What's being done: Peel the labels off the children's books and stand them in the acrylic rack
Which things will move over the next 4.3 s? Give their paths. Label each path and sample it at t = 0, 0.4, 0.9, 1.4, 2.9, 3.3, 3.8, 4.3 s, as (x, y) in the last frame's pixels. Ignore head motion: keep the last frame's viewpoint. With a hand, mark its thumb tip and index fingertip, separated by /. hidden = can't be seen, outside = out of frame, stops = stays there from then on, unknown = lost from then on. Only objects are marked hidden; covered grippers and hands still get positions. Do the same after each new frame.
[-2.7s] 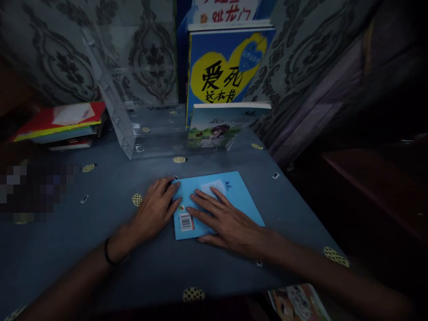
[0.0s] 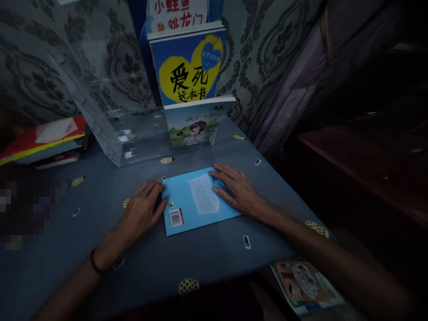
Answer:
light blue children's book with a girl in a straw hat: (199, 199) (198, 198) (199, 199) (208, 203) (208, 209) (207, 208) (208, 206) (206, 204)
left hand: (167, 198)/(168, 189) (167, 200)/(167, 188) (167, 204)/(165, 195) (197, 264)/(201, 254) (177, 197)/(178, 184) (177, 196)/(178, 184) (190, 182)/(185, 180) (199, 170)/(211, 164)
right hand: (213, 188)/(207, 174) (213, 190)/(207, 174) (227, 218)/(212, 187) (220, 184)/(208, 178) (193, 189)/(191, 165) (206, 180)/(201, 161) (222, 156)/(207, 153) (219, 156)/(208, 150)

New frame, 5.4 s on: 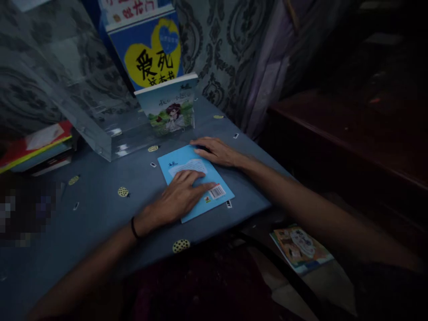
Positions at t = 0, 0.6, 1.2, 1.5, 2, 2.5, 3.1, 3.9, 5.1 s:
light blue children's book with a girl in a straw hat: (193, 179) (191, 177) (190, 178) (190, 179) (191, 181) (186, 188) (179, 179) (151, 183) (181, 182)
left hand: (199, 189)/(213, 183) (164, 161)/(170, 157) (164, 161)/(169, 156) (164, 160)/(170, 157) (164, 162)/(170, 157) (165, 166)/(170, 162) (159, 159)/(166, 159) (134, 159)/(138, 149) (146, 163)/(149, 164)
right hand: (194, 151)/(187, 144) (173, 187)/(163, 185) (200, 223)/(180, 226) (231, 208)/(211, 200) (212, 191)/(218, 186) (204, 193)/(210, 189) (165, 175)/(170, 150) (163, 163)/(172, 147) (187, 155)/(182, 155)

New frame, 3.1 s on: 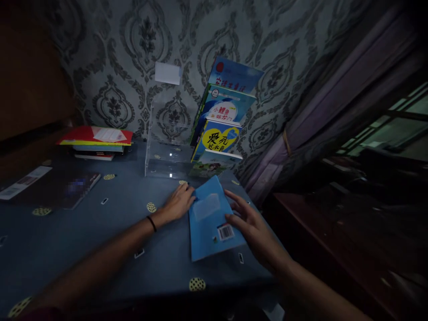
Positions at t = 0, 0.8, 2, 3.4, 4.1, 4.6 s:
light blue children's book with a girl in a straw hat: (213, 218) (180, 210) (201, 221) (201, 222) (200, 218) (204, 218)
left hand: (195, 193)/(197, 195) (178, 184)/(179, 177) (176, 190)/(178, 192) (174, 188)/(177, 191) (211, 208)/(215, 202) (219, 248)/(232, 245)
right hand: (223, 211)/(220, 194) (202, 199)/(205, 189) (213, 201)/(208, 198) (209, 199)/(203, 192) (216, 190)/(208, 183) (215, 193)/(208, 186)

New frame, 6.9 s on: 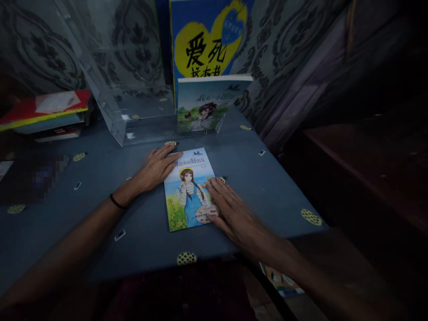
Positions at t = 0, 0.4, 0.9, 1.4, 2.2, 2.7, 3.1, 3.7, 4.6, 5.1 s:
light blue children's book with a girl in a straw hat: (191, 186) (193, 187) (193, 187) (171, 182) (187, 176) (186, 176) (185, 177) (186, 177) (171, 183) (167, 186)
left hand: (175, 163)/(181, 154) (185, 184)/(188, 168) (193, 230)/(200, 198) (171, 188)/(175, 181) (210, 175)/(206, 177) (210, 176)/(207, 177) (210, 176)/(207, 177) (208, 180)/(214, 176) (149, 227)/(160, 202) (152, 229)/(153, 216)
right hand: (207, 214)/(204, 183) (201, 189)/(196, 164) (195, 157)/(193, 147) (203, 150)/(195, 153) (222, 168)/(217, 170) (219, 172)/(216, 175) (217, 171)/(215, 174) (222, 171)/(214, 176) (191, 205)/(182, 200) (155, 232)/(158, 220)

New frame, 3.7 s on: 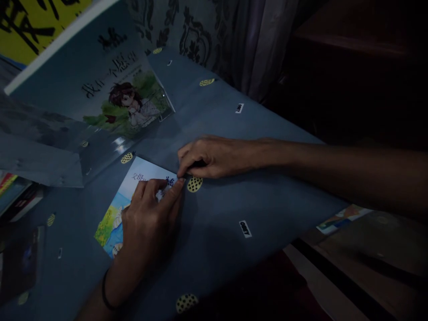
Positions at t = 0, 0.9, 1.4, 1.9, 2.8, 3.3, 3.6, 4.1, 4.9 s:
light blue children's book with a girl in a straw hat: (138, 210) (131, 221) (126, 228) (114, 247) (115, 258) (116, 253) (116, 255) (117, 250) (124, 235)
left hand: (176, 192)/(182, 181) (129, 285)/(132, 246) (137, 279)/(135, 263) (113, 291)/(127, 281) (109, 290)/(125, 279) (113, 290)/(128, 276) (115, 294)/(132, 278) outside/(139, 289) outside/(140, 289)
right hand: (189, 171)/(180, 184) (162, 241)/(155, 233) (133, 293)/(140, 268) (123, 289)/(124, 274) (126, 289)/(128, 276) (130, 276)/(128, 276) (128, 284)/(129, 282) (132, 288)/(131, 284) (148, 280)/(137, 278)

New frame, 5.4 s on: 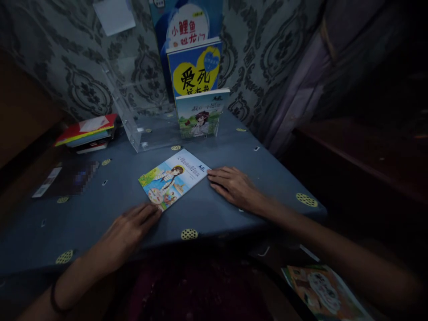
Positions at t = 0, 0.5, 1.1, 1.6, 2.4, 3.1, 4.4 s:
light blue children's book with a girl in a straw hat: (175, 177) (175, 174) (176, 177) (175, 178) (174, 189) (187, 153) (196, 94)
left hand: (144, 225)/(167, 213) (170, 201)/(186, 194) (197, 169)/(210, 171) (172, 174)/(174, 163) (172, 162)/(167, 164) (175, 134)/(170, 140) (177, 92)/(174, 92)
right hand: (211, 184)/(204, 180) (211, 183)/(204, 181) (217, 175)/(208, 176) (212, 176)/(205, 172) (204, 175)/(200, 170) (204, 146)/(204, 156) (212, 85)/(217, 89)

